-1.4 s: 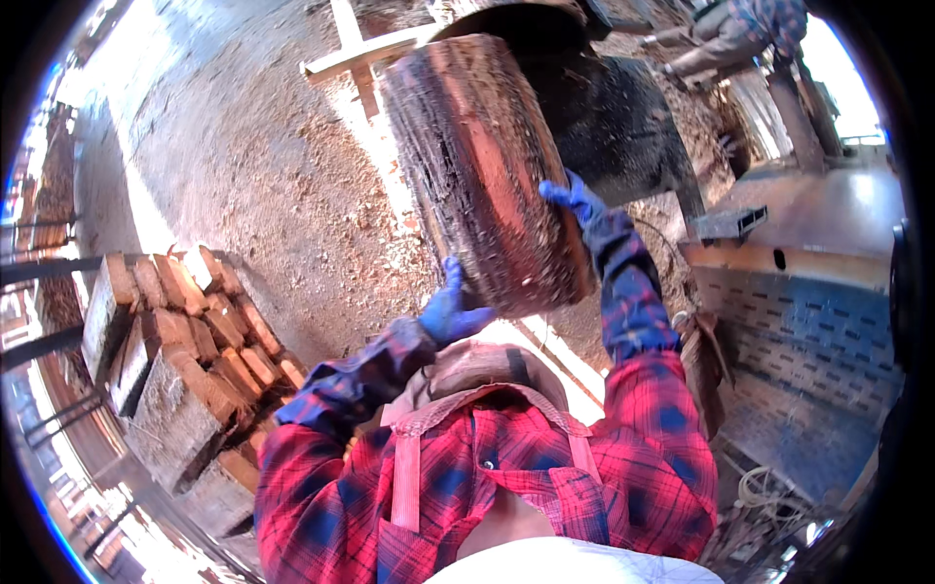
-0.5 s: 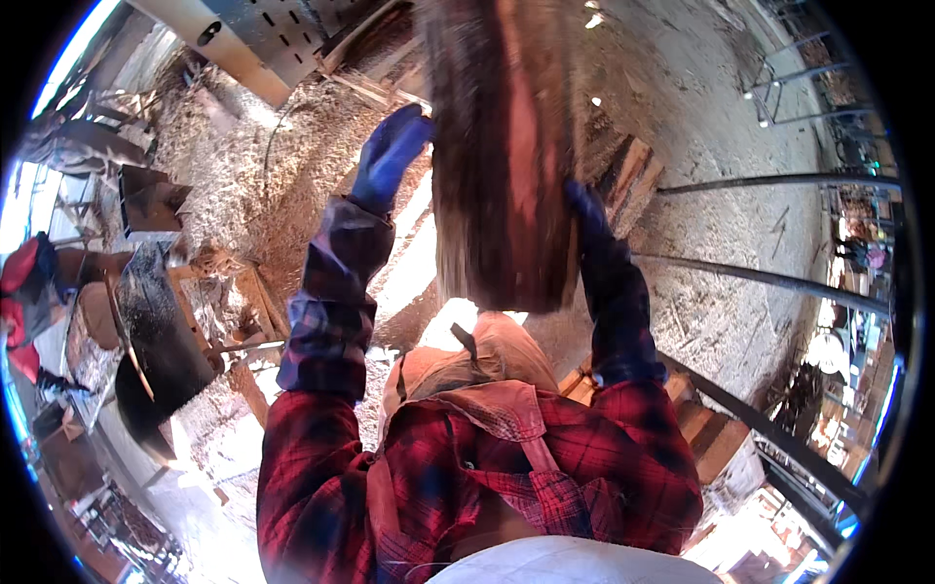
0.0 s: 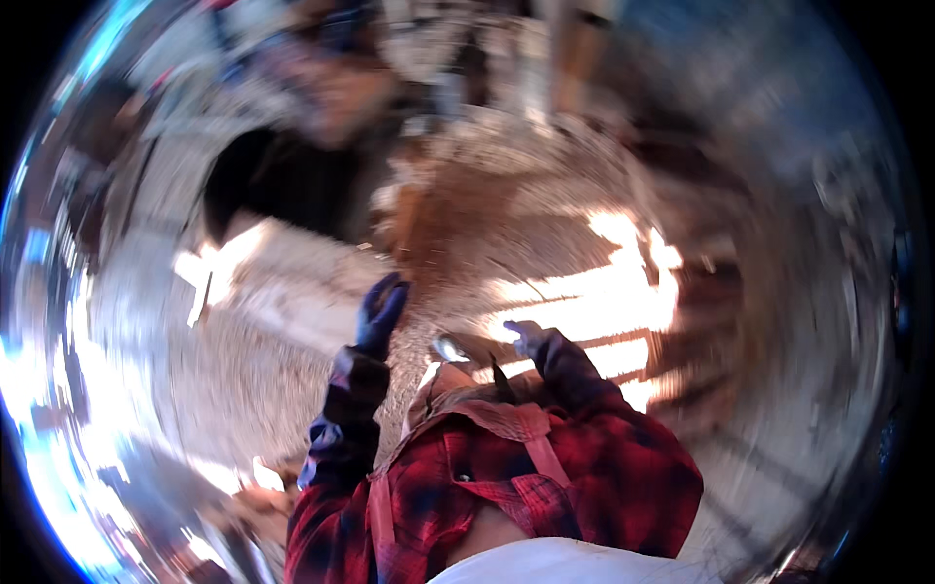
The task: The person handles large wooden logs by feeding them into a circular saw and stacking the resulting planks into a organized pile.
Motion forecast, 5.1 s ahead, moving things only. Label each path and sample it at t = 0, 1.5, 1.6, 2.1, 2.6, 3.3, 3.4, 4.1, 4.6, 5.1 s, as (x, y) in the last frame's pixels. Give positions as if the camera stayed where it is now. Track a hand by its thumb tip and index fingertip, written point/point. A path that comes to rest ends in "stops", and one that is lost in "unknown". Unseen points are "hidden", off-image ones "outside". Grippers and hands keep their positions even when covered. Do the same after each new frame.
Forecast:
wide bark-edged plank: (299, 285) (352, 240) (304, 300) (227, 570) (302, 581) (302, 581) (302, 581) hidden hidden hidden
wide bark-edged plank: hidden (252, 305) (261, 301) (290, 287) (311, 277) (320, 440) (294, 498) (269, 575) hidden hidden
left hand: (401, 295)/(398, 277) (328, 312)/(313, 309) (326, 389)/(297, 387) outside (324, 328)/(315, 330) (359, 513)/(337, 508) (363, 557)/(337, 564) (298, 391)/(298, 376) (370, 237)/(371, 232) (393, 250)/(401, 252)
right hand: (506, 324)/(505, 328) (400, 149)/(396, 170) (317, 187)/(317, 211) (153, 542)/(145, 535) (365, 220)/(358, 227) (280, 366)/(287, 374) (228, 450)/(240, 459) (360, 358)/(359, 348) (351, 160)/(352, 145) (401, 74)/(425, 61)

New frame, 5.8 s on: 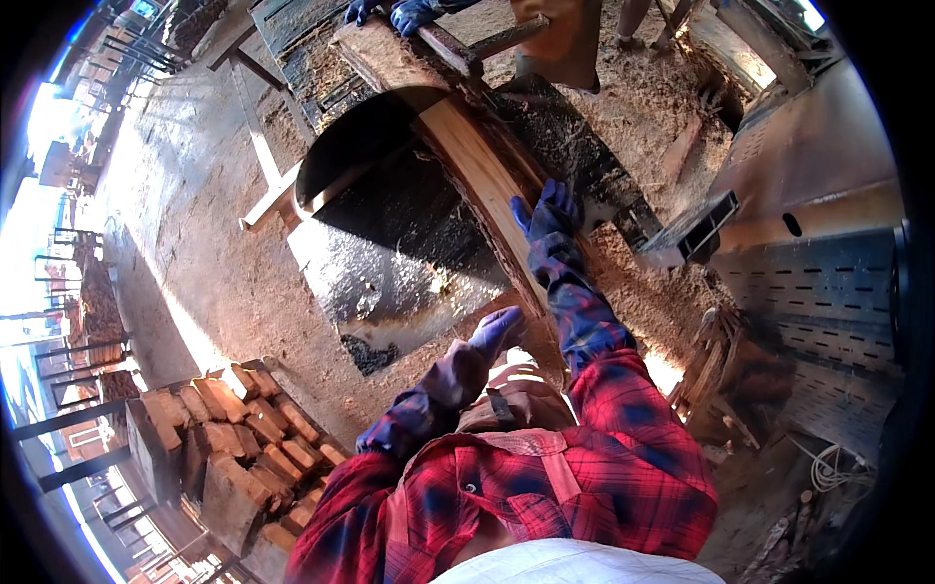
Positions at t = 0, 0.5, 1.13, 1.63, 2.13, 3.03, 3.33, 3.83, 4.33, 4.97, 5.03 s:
narrow bark-edged wood slab: (482, 182) (513, 377) (722, 496) (712, 504) (701, 513) hidden hidden hidden hidden hidden hidden
short bark-edged wood offcut: hidden (389, 95) (389, 95) (389, 95) (601, 441) hidden hidden hidden hidden hidden hidden
left hand: (516, 309)/(524, 313) (474, 378)/(492, 376) (640, 438)/(646, 423) (454, 293)/(458, 291) (569, 332)/(586, 350) (520, 354)/(514, 360) (459, 359)/(464, 356) (419, 347)/(401, 337) (425, 335)/(403, 329) (427, 340)/(406, 333) (427, 340)/(407, 336)
right hand: (515, 201)/(554, 180) (516, 376)/(544, 356) (682, 501)/(683, 491) (579, 282)/(585, 275) (593, 451)/(601, 434) (573, 408)/(573, 407) (565, 331)/(567, 339) (543, 334)/(553, 339) (569, 337)/(580, 326) (572, 359)/(579, 349) (571, 364)/(578, 354)

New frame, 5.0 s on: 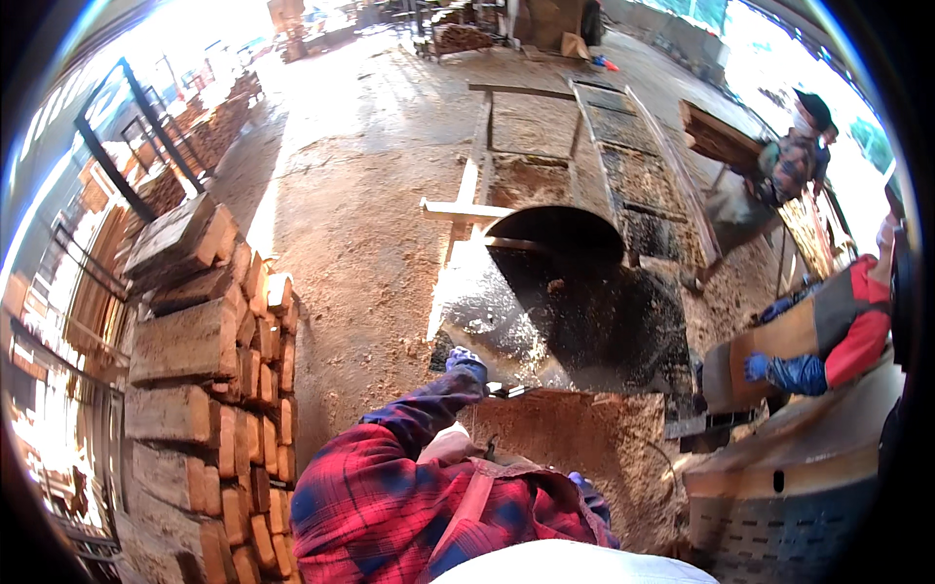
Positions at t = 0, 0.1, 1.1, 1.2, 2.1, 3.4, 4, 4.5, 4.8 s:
bundle of long bark-covered slabs: (722, 139) (722, 139) (722, 139) (722, 139) (685, 273) (618, 253) (611, 257) (593, 248) (628, 261)
left hand: (482, 388)/(468, 373) (481, 388)/(468, 375) (476, 380)/(464, 367) (465, 368)/(454, 348) (657, 360)/(653, 373) (609, 378)/(600, 384) (628, 371)/(605, 343) (624, 366)/(620, 353) (627, 371)/(617, 351)
right hand: (565, 480)/(572, 479) (562, 483)/(568, 482) (547, 472)/(543, 475) (546, 459)/(535, 466) (724, 314)/(714, 312) (666, 304)/(658, 305) (662, 304)/(662, 303) (591, 353)/(597, 344) (673, 322)/(675, 309)

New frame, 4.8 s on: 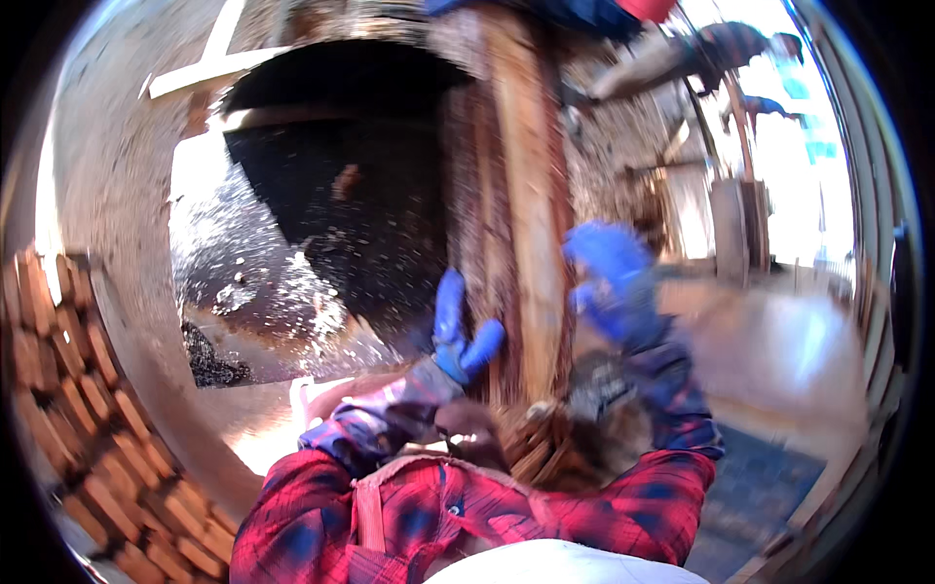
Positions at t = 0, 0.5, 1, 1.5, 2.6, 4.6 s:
bundle of long bark-covered slabs: (507, 204) (434, 204) (424, 192) (510, 210) (516, 211) (597, 227)
left hand: (483, 319)/(465, 285) (400, 288)/(391, 274) (400, 320)/(401, 302) (421, 349)/(417, 336) (428, 366)/(423, 360) (572, 341)/(503, 317)
right hand: (580, 301)/(582, 260) (535, 334)/(538, 318) (477, 262)/(467, 268) (503, 355)/(481, 339) (461, 360)/(447, 343) (569, 203)/(551, 206)

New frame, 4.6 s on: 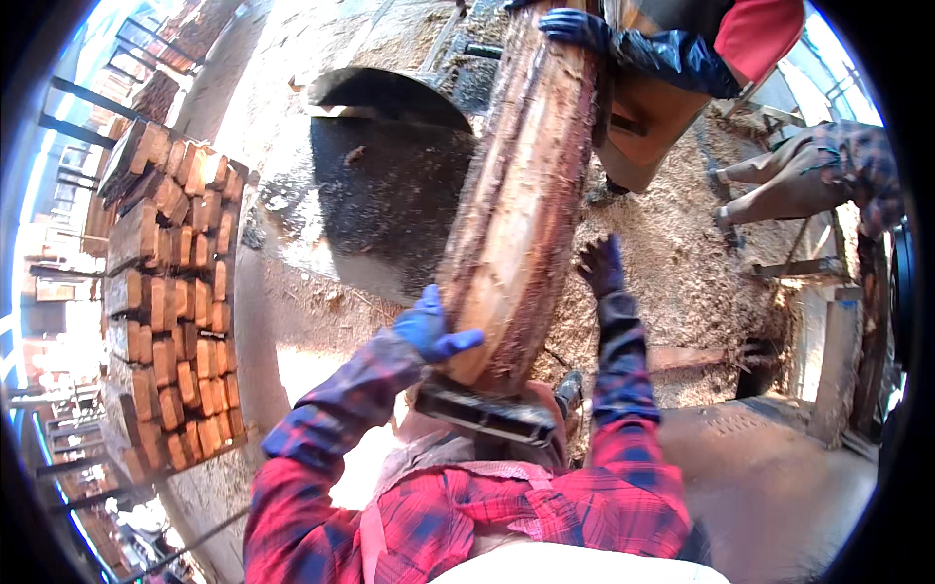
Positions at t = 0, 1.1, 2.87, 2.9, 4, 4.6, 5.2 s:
bundle of long bark-covered slabs: (519, 197) (453, 157) (322, 544) (326, 563) hidden hidden hidden
bundle of short sawn planks: hidden hidden (166, 495) (166, 495) (274, 237) (236, 196) (180, 290)
left hand: (489, 335)/(446, 278) (389, 293)/(389, 242) (289, 521)/(310, 530) (286, 514)/(309, 523) (335, 226)/(358, 231) (271, 224)/(280, 218) (191, 307)/(206, 306)
right hand: (618, 248)/(606, 251) (478, 190)/(483, 197) (294, 545)/(306, 544) (300, 556)/(312, 554) (402, 345)/(399, 302) (310, 201)/(328, 196) (209, 223)/(219, 224)

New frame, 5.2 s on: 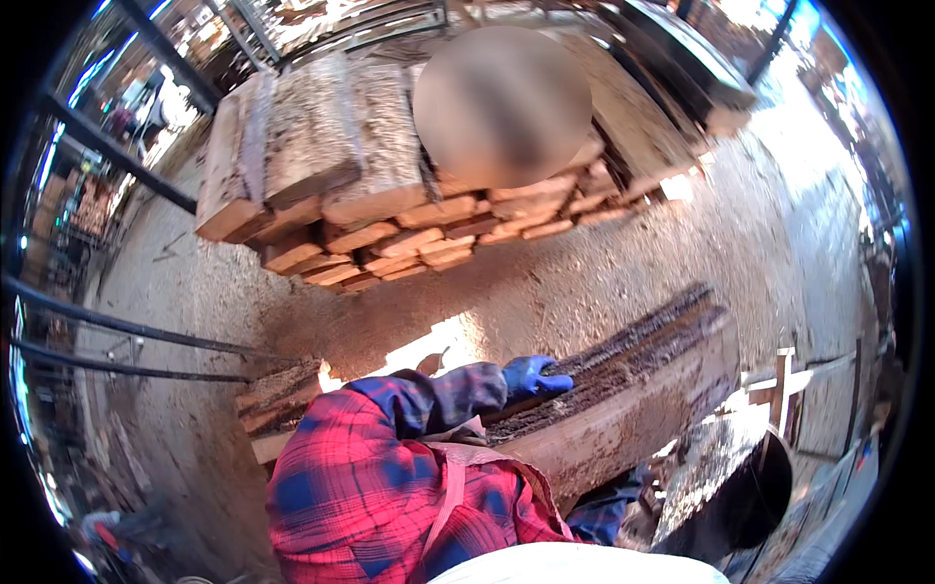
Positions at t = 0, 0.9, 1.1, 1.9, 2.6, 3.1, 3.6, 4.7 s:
bundle of short sawn planks: (614, 401) (220, 111) (220, 111) hidden hidden hidden hidden hidden
left hand: (568, 379)/(558, 370) (224, 291)/(226, 286) (412, 304)/(420, 303) (607, 550)/(605, 547) (656, 500)/(664, 490) (649, 525)/(658, 517) (653, 511)/(657, 498) (658, 549)/(657, 541)
right hand: (697, 418)/(686, 409) (237, 107)/(232, 121) (367, 162)/(361, 157) (591, 550)/(592, 540) (618, 566)/(620, 552) (613, 580)/(615, 569) (614, 564)/(614, 550) outside

